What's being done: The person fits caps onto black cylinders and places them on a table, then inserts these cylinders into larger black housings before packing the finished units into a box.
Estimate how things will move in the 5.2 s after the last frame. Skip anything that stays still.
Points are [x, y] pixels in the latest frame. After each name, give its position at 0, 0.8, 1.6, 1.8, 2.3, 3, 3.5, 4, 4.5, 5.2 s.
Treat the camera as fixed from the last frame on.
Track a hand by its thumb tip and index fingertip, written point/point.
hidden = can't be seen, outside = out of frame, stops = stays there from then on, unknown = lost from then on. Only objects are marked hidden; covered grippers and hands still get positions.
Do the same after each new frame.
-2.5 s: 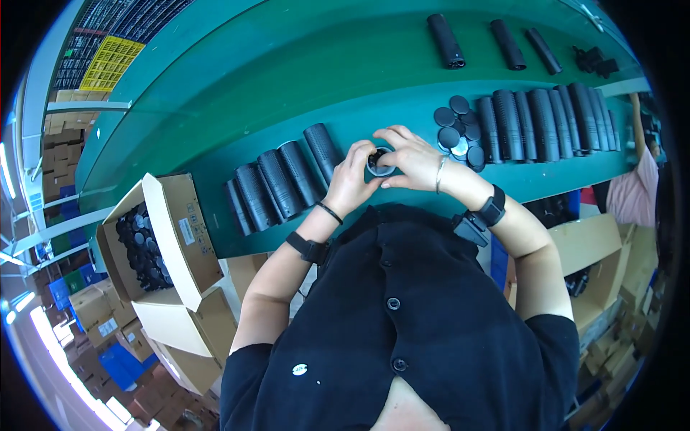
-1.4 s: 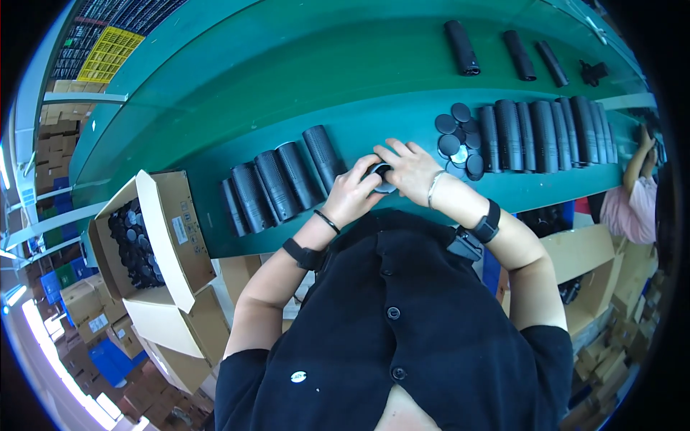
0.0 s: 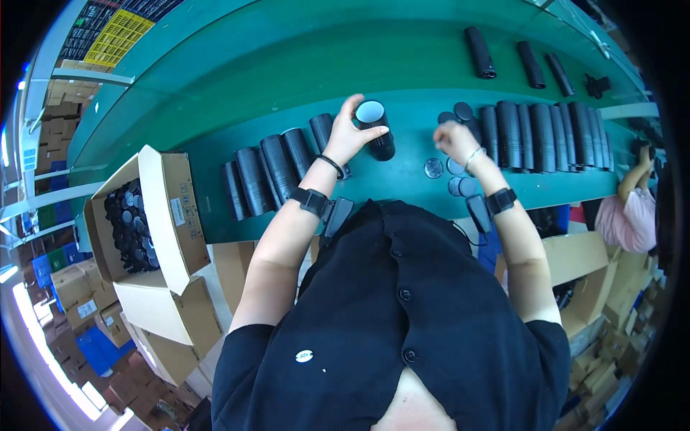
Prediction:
black cylinder tube: [375, 129] [385, 154] [399, 169] [392, 158] [388, 148] [394, 143] [394, 143] [402, 154] [394, 156] [393, 159]
round black cap: hidden [421, 138] [426, 133] [437, 137] [446, 145] [453, 145] [432, 141] [407, 149] [409, 150] [400, 160]
left hand: [380, 128]/[366, 103] [398, 178]/[400, 141] [406, 185]/[414, 143] [400, 172]/[398, 137] [393, 154]/[381, 123] [400, 161]/[393, 128] [405, 161]/[398, 127] [415, 170]/[408, 133] [418, 165]/[409, 137] [406, 169]/[399, 132]
right hand: [438, 148]/[434, 135] [423, 153]/[422, 114] [427, 152]/[419, 117] [449, 143]/[433, 115] [465, 148]/[439, 125] [476, 147]/[450, 122] [438, 146]/[430, 123] [411, 167]/[406, 134] [417, 165]/[407, 137] [404, 156]/[395, 143]

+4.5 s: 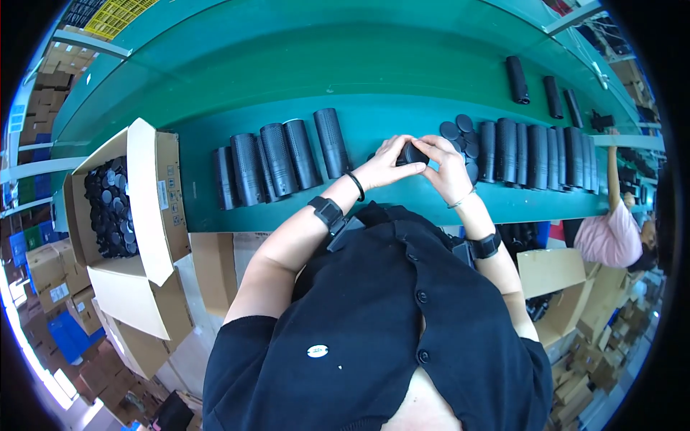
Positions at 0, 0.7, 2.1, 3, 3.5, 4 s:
black cylinder tube: [401, 157] [398, 160] [463, 58] [441, 40] stops
round black cap: [415, 153] [405, 163] hidden hidden hidden hidden
left hand: [423, 169]/[415, 141] [410, 172]/[406, 135] [321, 173]/[326, 170] outside/[577, 415] outside [532, 410]/[541, 409]
right hand: [421, 169]/[417, 141] [411, 159]/[401, 145] [475, 76]/[481, 65] [458, 302]/[465, 294] [468, 317]/[480, 310] [482, 326]/[490, 322]

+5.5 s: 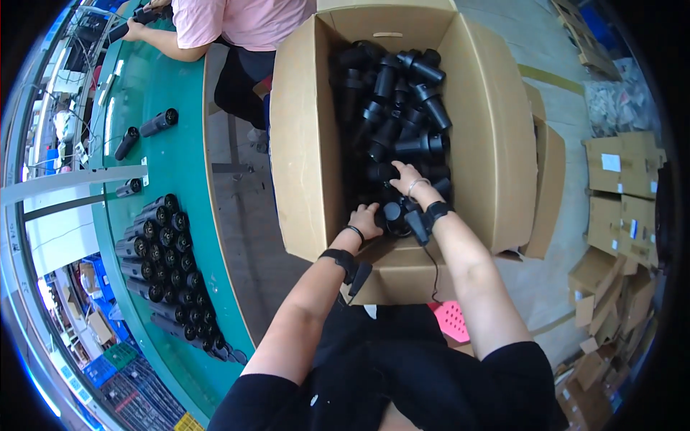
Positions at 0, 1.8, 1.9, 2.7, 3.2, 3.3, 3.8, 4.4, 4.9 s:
black housing with ring mount: hidden [268, 335] [243, 373] [205, 414] [181, 377] [181, 367] [177, 360] [163, 369] [163, 369]
black housing with ring mount: hidden [425, 148] [405, 164] [207, 332] [175, 309] [175, 300] [173, 315] [196, 369] [206, 391]
black housing with ring mount: hidden [454, 192] [443, 213] [295, 334] [250, 327] [249, 323] [245, 340] [246, 377] [251, 372]
left hand: [380, 232]/[378, 204] [287, 338]/[268, 311] [263, 373]/[243, 350] [214, 414]/[208, 411] [182, 378]/[178, 379] [181, 368]/[176, 368] [175, 357]/[166, 361] [192, 395]/[181, 382] [212, 405]/[188, 395]
right hand: [391, 182]/[393, 162] [455, 153]/[466, 150] [438, 180]/[443, 180] [229, 345]/[231, 334] [189, 324]/[187, 312] [187, 314]/[185, 302] [178, 327]/[182, 315] [197, 369]/[198, 366] [212, 376]/[217, 376]

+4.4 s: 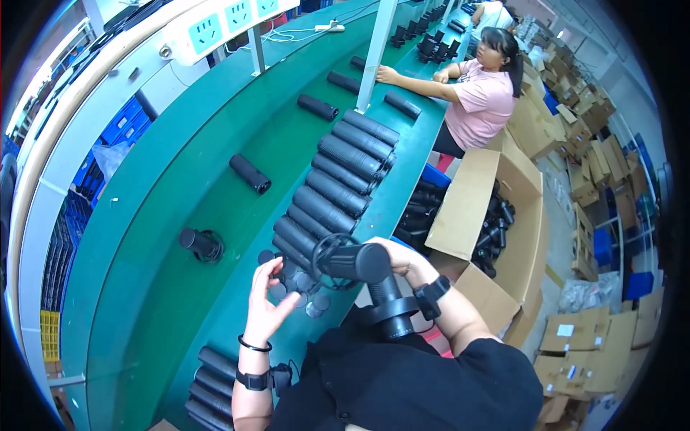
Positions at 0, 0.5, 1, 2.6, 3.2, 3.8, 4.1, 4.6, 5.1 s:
black housing with ring mount: [351, 262] [305, 302] [248, 306] [146, 333] [152, 329] stops
black housing with ring mount: [389, 305] [359, 315] [366, 308] [197, 281] [177, 258] stops
left hand: [296, 291]/[281, 265] [313, 323]/[295, 287] [265, 314]/[244, 296] [152, 327]/[140, 329] [173, 347]/[158, 355] [222, 352]/[198, 345] [225, 347]/[202, 341] [260, 316]/[251, 304] [346, 337]/[343, 322]
right hand: [364, 260]/[355, 261] [316, 293]/[312, 298] [327, 281]/[327, 292] [177, 281]/[177, 266] [193, 289]/[178, 272] [232, 329]/[213, 297] [251, 321]/[232, 297] [385, 316]/[380, 310] [492, 277]/[497, 277]

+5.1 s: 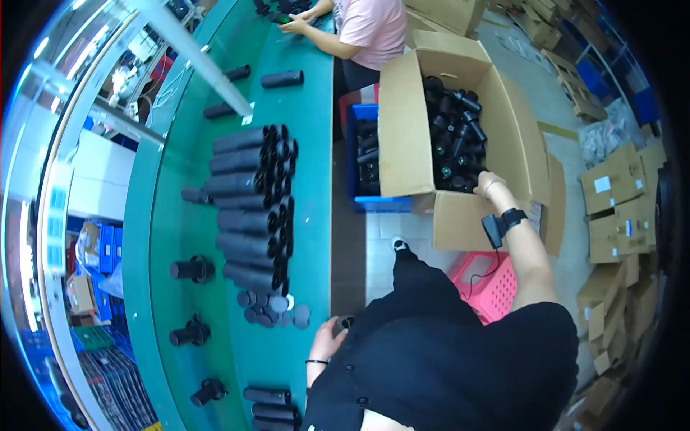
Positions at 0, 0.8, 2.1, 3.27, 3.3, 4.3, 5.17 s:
black housing with ring mount: hidden hidden [224, 411] outside outside [202, 430] outside
black cylinder tube: [267, 395] [267, 395] [267, 395] [267, 395] [267, 395] [267, 395] [263, 376]
left hand: [345, 330]/[337, 317] [370, 290]/[361, 282] [247, 393]/[249, 387] outside outside [213, 403]/[204, 410] [268, 374]/[247, 373]
right hand: [477, 190]/[484, 185] [473, 192]/[476, 185] [306, 332]/[297, 328] [287, 340]/[285, 341] [287, 343]/[285, 344] [287, 335]/[286, 335] [267, 355]/[260, 355]

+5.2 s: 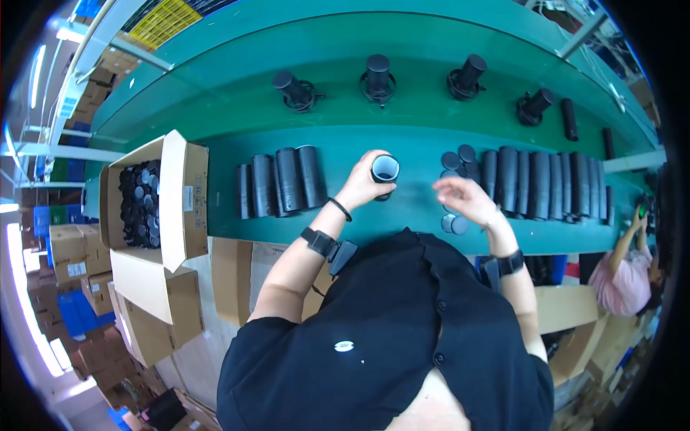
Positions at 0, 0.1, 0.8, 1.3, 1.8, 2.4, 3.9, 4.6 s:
black cylinder tube: [384, 176] [394, 177] [387, 180] [397, 183] [420, 195] [416, 198] [405, 187] [404, 185]
round black cap: hidden hidden [449, 178] [456, 166] [440, 162] [431, 169] [423, 183] [419, 181]
left hand: [392, 186]/[388, 156] [405, 194]/[399, 166] [399, 183]/[387, 156] [410, 195]/[404, 166] [426, 213]/[435, 176] [418, 214]/[430, 179] [431, 198]/[422, 170] [426, 193]/[419, 171]
right hand: [440, 200]/[434, 187] [424, 192]/[417, 173] [453, 190]/[449, 172] [473, 161]/[446, 149] [456, 171]/[445, 144] [444, 169]/[422, 154] [433, 199]/[421, 175] [427, 199]/[416, 172]

